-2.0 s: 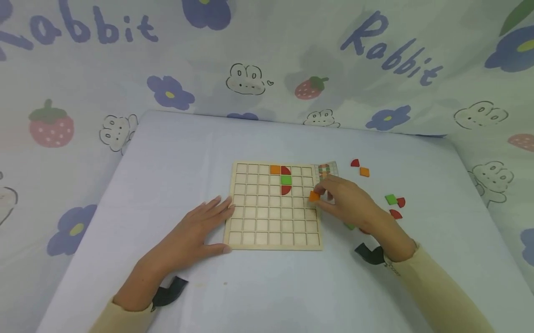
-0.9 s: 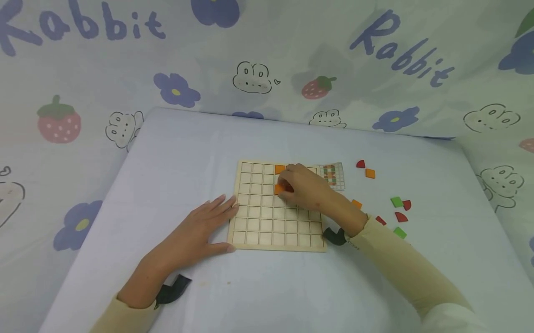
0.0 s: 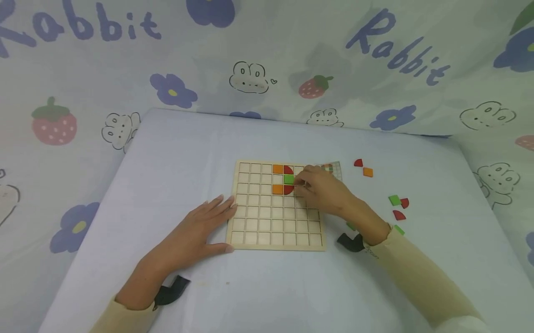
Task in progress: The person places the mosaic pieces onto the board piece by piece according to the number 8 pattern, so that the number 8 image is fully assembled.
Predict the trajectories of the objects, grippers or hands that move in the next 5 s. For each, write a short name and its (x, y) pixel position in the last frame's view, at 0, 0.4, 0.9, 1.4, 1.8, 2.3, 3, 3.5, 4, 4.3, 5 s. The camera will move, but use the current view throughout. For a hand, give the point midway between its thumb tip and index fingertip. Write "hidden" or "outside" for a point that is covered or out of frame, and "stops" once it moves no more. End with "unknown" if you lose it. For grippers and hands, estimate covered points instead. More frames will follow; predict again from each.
red quarter-circle tile: (369, 231) (369, 231) (369, 231) (369, 228) (369, 227) (369, 228) (327, 204) (282, 193) (265, 189) stops
right hand: (287, 190) (325, 197) (357, 216) (361, 234) (360, 234) (364, 231) (324, 206) (278, 193) (259, 187) (260, 186) (258, 191)

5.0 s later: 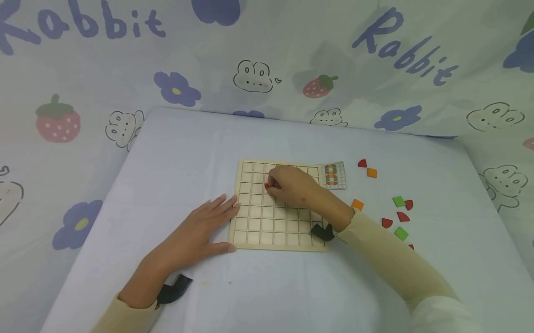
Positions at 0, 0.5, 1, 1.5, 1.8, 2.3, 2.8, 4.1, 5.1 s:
green square tile: (401, 234) (401, 234) (401, 234) (401, 234) (401, 234) (403, 229) (397, 227) (371, 223) (371, 223)
red quarter-circle tile: (386, 223) (386, 223) (386, 223) (386, 223) (386, 223) (386, 223) (387, 222) (366, 209) (365, 210)
right hand: (261, 191) (288, 198) (332, 200) (367, 213) (380, 226) (386, 232) (383, 228) (352, 210) (350, 211)

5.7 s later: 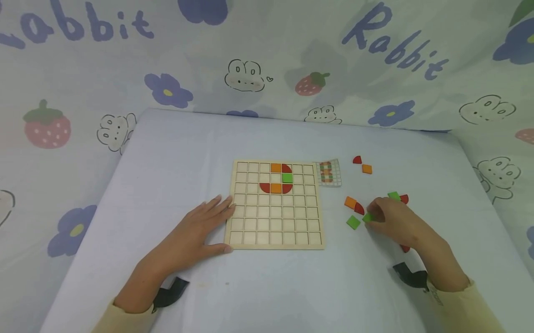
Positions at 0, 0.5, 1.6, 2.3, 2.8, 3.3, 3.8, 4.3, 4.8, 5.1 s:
green square tile: (368, 217) (367, 217) (294, 181) (262, 178) stops
right hand: (360, 221) (361, 222) (287, 184) (255, 181) (254, 178) (249, 177) (279, 173) (330, 189) (349, 207) (349, 208)

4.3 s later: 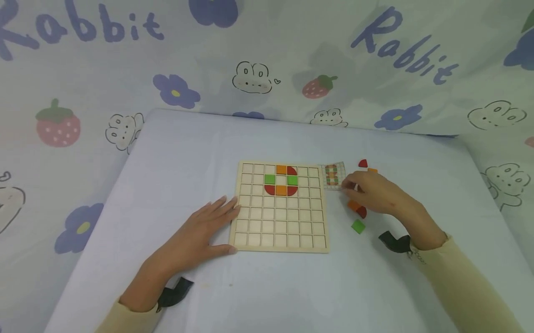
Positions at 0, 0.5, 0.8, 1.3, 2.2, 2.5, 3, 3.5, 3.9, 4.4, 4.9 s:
red quarter-circle tile: (362, 212) (363, 213) (362, 212) (363, 211) (320, 173) (292, 161) (268, 167) stops
right hand: (336, 192) (354, 210) (354, 212) (357, 215) (313, 174) (287, 161) (261, 165) (260, 169) (272, 167) (310, 186) (345, 206)

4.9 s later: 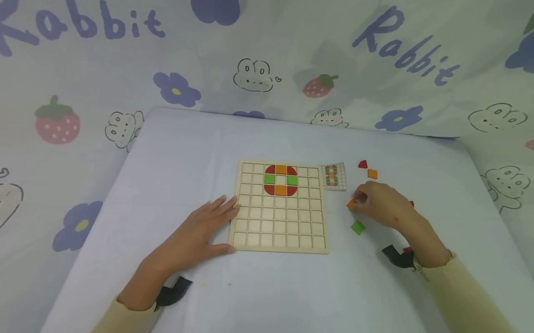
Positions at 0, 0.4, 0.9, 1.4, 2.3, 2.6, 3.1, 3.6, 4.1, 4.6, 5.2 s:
orange square tile: (352, 204) (354, 205) (353, 207) (337, 202) (281, 200) stops
right hand: (345, 206) (349, 210) (348, 208) (333, 201) (274, 197) (275, 201) (277, 202) (322, 205) (364, 217) (403, 216) (397, 222)

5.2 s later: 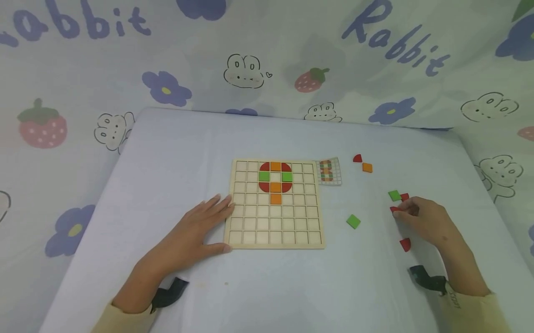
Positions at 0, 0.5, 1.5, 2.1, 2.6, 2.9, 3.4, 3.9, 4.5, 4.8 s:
red quarter-circle tile: (396, 211) (397, 213) (294, 196) (287, 200) stops
red quarter-circle tile: (406, 244) (406, 244) (406, 244) (406, 244) (406, 244) (406, 244) (406, 244) (406, 243) (364, 224) hidden
right hand: (393, 215) (394, 215) (290, 196) (281, 200) (307, 200) (348, 211) (370, 228) (394, 241) (349, 228) (338, 222)

